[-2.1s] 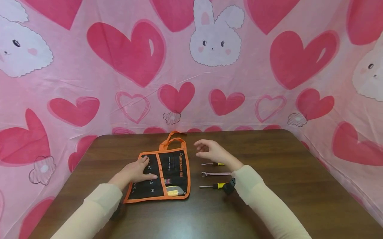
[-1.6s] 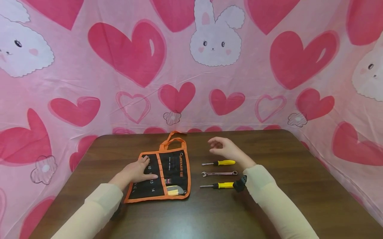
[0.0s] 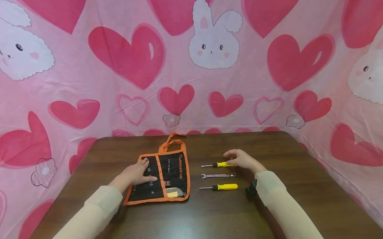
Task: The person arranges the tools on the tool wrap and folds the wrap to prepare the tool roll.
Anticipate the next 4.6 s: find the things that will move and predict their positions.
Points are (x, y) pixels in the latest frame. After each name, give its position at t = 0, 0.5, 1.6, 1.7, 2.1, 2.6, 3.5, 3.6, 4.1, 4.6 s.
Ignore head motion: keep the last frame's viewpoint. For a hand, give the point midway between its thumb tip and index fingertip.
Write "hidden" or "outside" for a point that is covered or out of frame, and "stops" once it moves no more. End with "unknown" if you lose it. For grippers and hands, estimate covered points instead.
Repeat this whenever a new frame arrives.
yellow-handled screwdriver: (219, 165) (219, 164) (216, 163) (215, 162) (210, 161) (200, 162) (187, 169) (186, 169) (181, 171) (175, 173)
right hand: (225, 161) (225, 164) (223, 164) (222, 164) (216, 162) (207, 163) (193, 170) (192, 171) (187, 172) (182, 173)

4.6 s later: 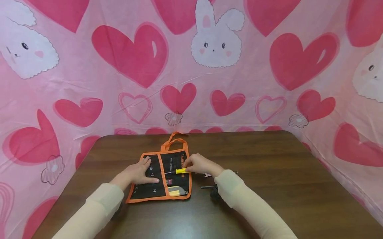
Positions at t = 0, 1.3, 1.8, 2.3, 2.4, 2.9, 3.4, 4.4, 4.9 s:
yellow-handled screwdriver: (177, 171) (170, 173) (169, 173) stops
right hand: (183, 171) (175, 175) (174, 173) (172, 172) (171, 172) (178, 174) (177, 174) (174, 172) (187, 161)

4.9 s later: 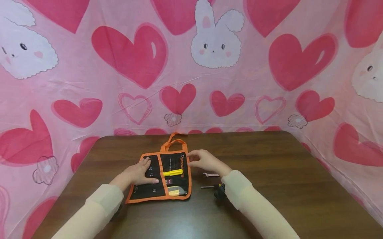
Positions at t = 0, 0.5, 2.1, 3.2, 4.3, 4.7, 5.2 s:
silver combination wrench: (214, 175) (214, 175) (219, 174) (220, 177) (208, 163) (200, 161) (191, 161)
right hand: (187, 162) (201, 159) (226, 176) (230, 178) (218, 163) (210, 160) (200, 159)

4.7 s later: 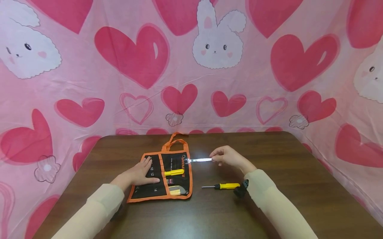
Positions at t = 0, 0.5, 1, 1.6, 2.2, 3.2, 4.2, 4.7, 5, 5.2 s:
silver combination wrench: (202, 160) (194, 160) (186, 162) (182, 164) (179, 164) (167, 167) stops
right hand: (211, 160) (202, 159) (194, 160) (188, 163) (186, 164) (174, 168) (181, 167) (176, 166) (172, 166) (172, 165)

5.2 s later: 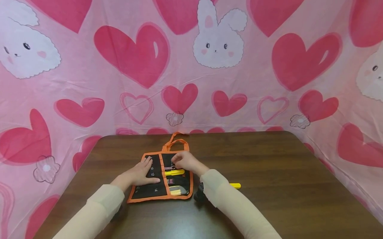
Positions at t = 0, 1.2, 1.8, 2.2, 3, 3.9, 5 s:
yellow-handled screwdriver: (233, 186) (233, 186) (233, 186) (233, 186) (233, 186) (233, 186) (222, 187)
right hand: (172, 165) (184, 156) (199, 156) (211, 158) (223, 166) (230, 179) (231, 189)

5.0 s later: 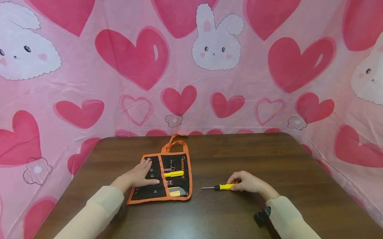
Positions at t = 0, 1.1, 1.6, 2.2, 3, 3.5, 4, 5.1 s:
yellow-handled screwdriver: (221, 187) (219, 171) (213, 161) (199, 155) (187, 154) (181, 159) (177, 161) (168, 162)
right hand: (230, 189) (227, 174) (222, 163) (208, 155) (193, 154) (187, 159) (182, 162) (173, 164)

